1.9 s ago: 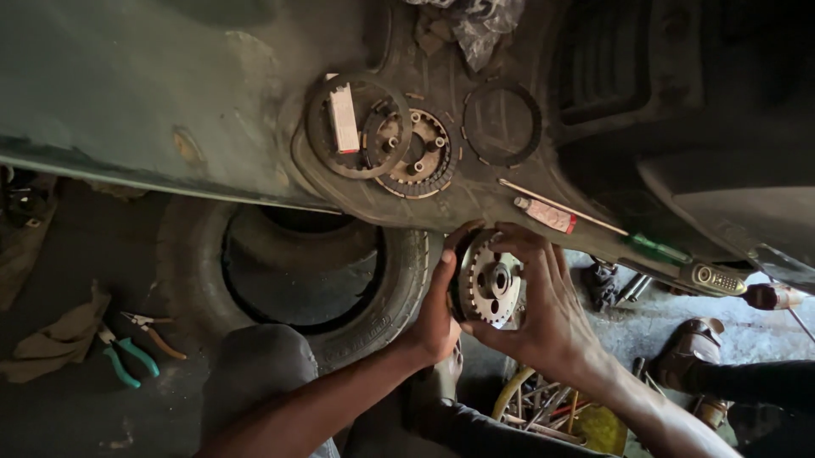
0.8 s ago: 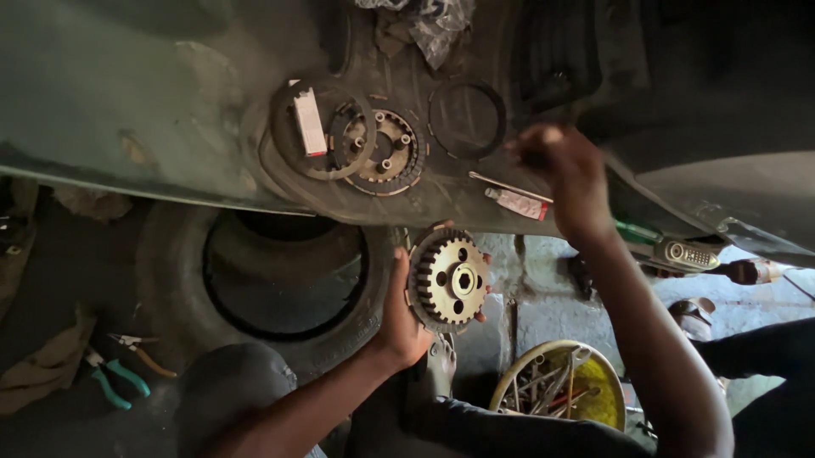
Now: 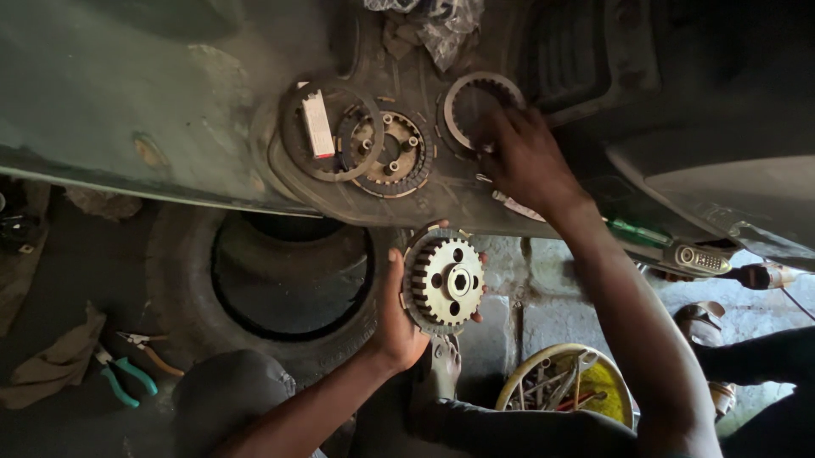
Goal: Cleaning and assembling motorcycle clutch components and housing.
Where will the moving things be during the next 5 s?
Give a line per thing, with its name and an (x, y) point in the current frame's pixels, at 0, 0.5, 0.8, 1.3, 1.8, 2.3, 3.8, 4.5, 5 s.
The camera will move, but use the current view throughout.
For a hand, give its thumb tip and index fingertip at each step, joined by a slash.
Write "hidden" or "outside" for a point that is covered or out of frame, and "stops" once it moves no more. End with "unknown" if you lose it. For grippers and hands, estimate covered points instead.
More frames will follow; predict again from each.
silver splined clutch hub: (447, 280) (445, 262) (436, 248) (436, 243) (438, 244) (447, 264) (439, 245) (85, 452) (102, 368)
black clutch friction ring: (439, 280) (436, 261) (425, 241) (438, 234) (554, 170) (487, 108) (459, 106) stops
brown cloth rag: (57, 361) (57, 361) (57, 361) (57, 361) (57, 361) (57, 361) (57, 361) (57, 361) (56, 380)
left hand: (389, 249)/(448, 224) (382, 235)/(441, 208) (383, 228)/(420, 187) (384, 236)/(427, 185) (366, 223)/(431, 184) (384, 235)/(450, 202) (381, 226)/(436, 184) outside/(71, 398) (34, 378)/(88, 343)
right hand: (485, 155)/(488, 115) (472, 195)/(475, 153) (437, 313)/(433, 206) (445, 302)/(456, 194) (616, 187)/(538, 118) (479, 147)/(495, 79) unknown

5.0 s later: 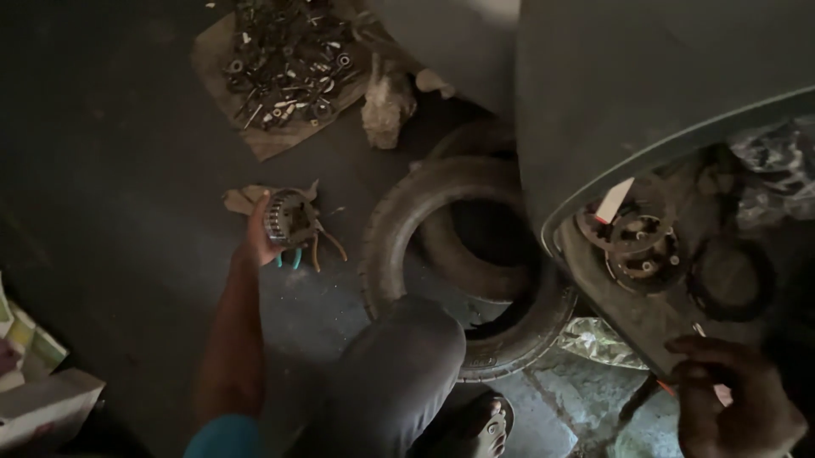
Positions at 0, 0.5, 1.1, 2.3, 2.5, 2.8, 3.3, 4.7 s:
silver splined clutch hub: (289, 219) (274, 201) (490, 348) (636, 314) (637, 314) (618, 294) (632, 275) (615, 262)
brown cloth rag: (255, 200) (330, 159) (544, 295) (650, 313) (647, 308) (626, 273) (631, 310) (669, 327)
left hand: (263, 190)/(295, 196) (230, 176)/(294, 165) (468, 300)/(547, 308) (634, 277)/(675, 282) (639, 277)/(678, 279) (637, 254)/(662, 260) (619, 233)/(662, 233) (584, 203)/(633, 211)
right hand: (705, 360)/(703, 354) (678, 354)/(673, 334) (579, 340)/(581, 290) (672, 326)/(693, 315) (675, 320)/(695, 309) (655, 311)/(663, 293) (692, 281)/(678, 269) (769, 330)/(769, 314)

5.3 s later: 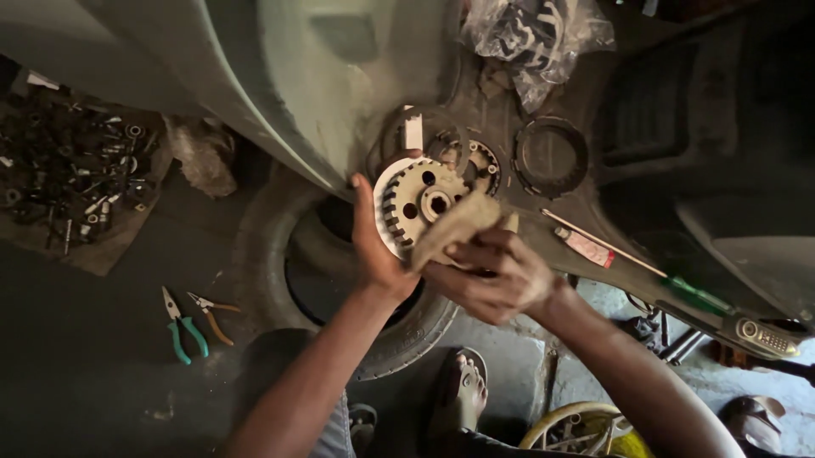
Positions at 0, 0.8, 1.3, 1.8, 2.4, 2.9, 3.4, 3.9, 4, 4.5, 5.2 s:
silver splined clutch hub: (423, 209) (448, 225) (447, 231) (447, 232) (414, 216) (429, 211) (481, 191) (423, 197) (423, 199) (429, 203) (442, 217)
brown cloth rag: (458, 229) (468, 233) (479, 257) (466, 239) (442, 261) (423, 236) (488, 240) (505, 184) (518, 168) (495, 248) (449, 212)
left hand: (354, 179)/(416, 159) (391, 194)/(460, 167) (387, 193)/(462, 166) (392, 200)/(461, 180) (346, 185)/(420, 147) (371, 180)/(429, 155) (442, 212)/(446, 159) (370, 187)/(408, 158) (362, 186)/(409, 158) (366, 181)/(419, 162) (389, 190)/(430, 167)
right hand: (456, 280)/(436, 271) (446, 269)/(446, 249) (462, 301)/(461, 288) (443, 282)/(449, 253) (434, 301)/(425, 288) (420, 271)/(397, 250) (522, 181)/(521, 160) (540, 127)/(535, 119) (561, 118)/(561, 107) (513, 198)/(499, 193) (446, 238)/(440, 218)

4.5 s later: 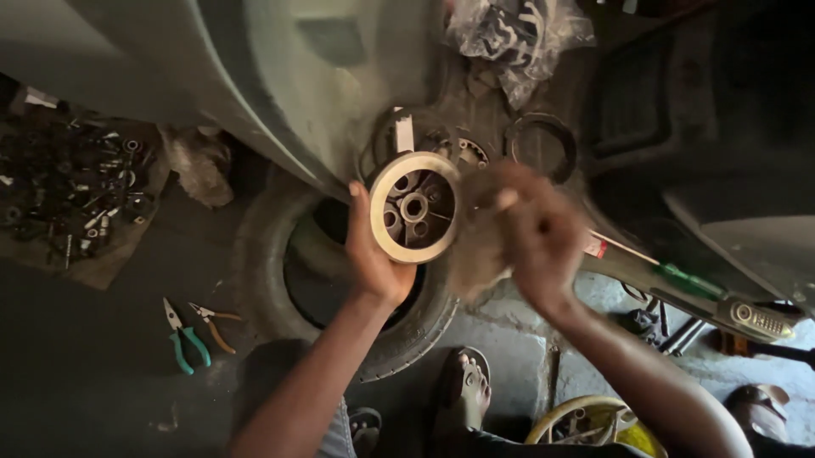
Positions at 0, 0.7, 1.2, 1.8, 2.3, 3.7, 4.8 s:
silver splined clutch hub: (415, 207) (427, 220) (426, 219) (422, 217) (428, 214) (420, 212) (454, 202)
brown cloth rag: (481, 248) (435, 215) (441, 213) (442, 215) (416, 231) (408, 224) hidden
left hand: (352, 188)/(403, 167) (374, 196)/(414, 172) (373, 200)/(415, 168) (371, 197)/(413, 162) (360, 201)/(400, 182) (362, 197)/(408, 169) (421, 199)/(420, 158)
right hand: (496, 198)/(482, 194) (434, 241)/(427, 221) (434, 239)/(433, 208) (443, 236)/(428, 216) (405, 254)/(408, 240) (407, 274)/(398, 246) (433, 317)/(430, 305)

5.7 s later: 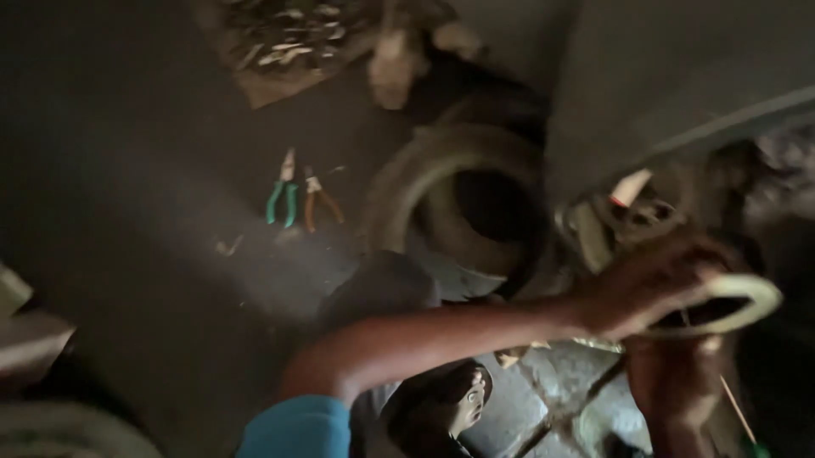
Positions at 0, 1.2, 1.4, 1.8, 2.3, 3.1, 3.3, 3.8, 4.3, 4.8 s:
silver splined clutch hub: (704, 309) (612, 289) (607, 286) (645, 280) (665, 327) (631, 355) (630, 328) (652, 308) (654, 310) (677, 337)
orange-handled pliers: (317, 196) (334, 203) (315, 198) (696, 357) (678, 302) (681, 398) outside outside (754, 383) (769, 434)
left hand: (700, 277)/(723, 267) (347, 204)/(329, 195) (313, 209)/(312, 198) (637, 352)/(639, 358) (637, 267)/(663, 279) (649, 287)/(666, 299) (631, 280)/(647, 280) (631, 280)/(658, 252) (639, 284)/(654, 257) (667, 305)/(692, 276)
right hand: (688, 340)/(674, 286) (634, 291)/(616, 277) (631, 291)/(613, 282) (683, 310)/(636, 289) (707, 389)/(719, 358) (678, 383)/(693, 391) outside outside outside outside

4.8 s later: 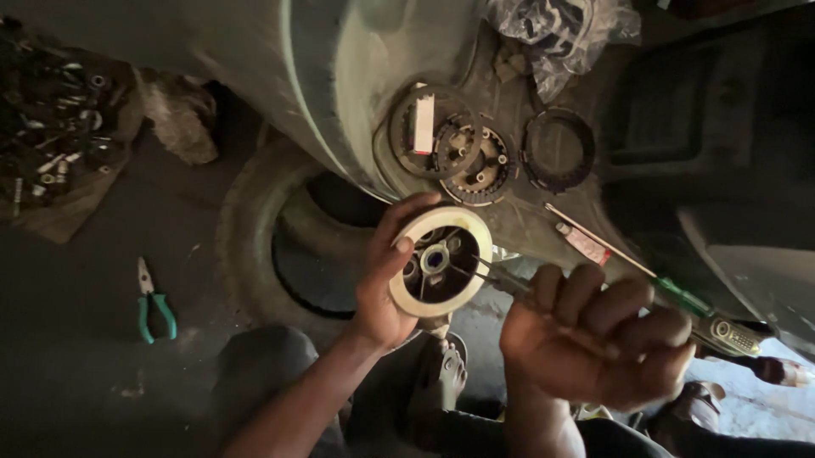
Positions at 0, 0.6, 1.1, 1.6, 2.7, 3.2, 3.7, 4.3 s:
silver splined clutch hub: (439, 261) (455, 270) (420, 244) (421, 248) (423, 247) (421, 247) (415, 240) (421, 254)
orange-handled pliers: (535, 295) (519, 293) (460, 284) (473, 283) (466, 286) (459, 286) (444, 302) (512, 284)
left hand: (405, 245)/(430, 197) (421, 254)/(455, 218) (362, 229)/(401, 186) (382, 245)/(413, 197) (377, 236)/(410, 195) (386, 238)/(412, 197) (383, 232)/(405, 187) (391, 240)/(418, 199)
right hand: (676, 350)/(618, 350) (592, 350)/(586, 340) (419, 291)/(505, 330) (441, 267)/(516, 280) (438, 254)/(487, 269) (425, 255)/(460, 255) (417, 243)/(429, 250) (477, 279)/(496, 263)

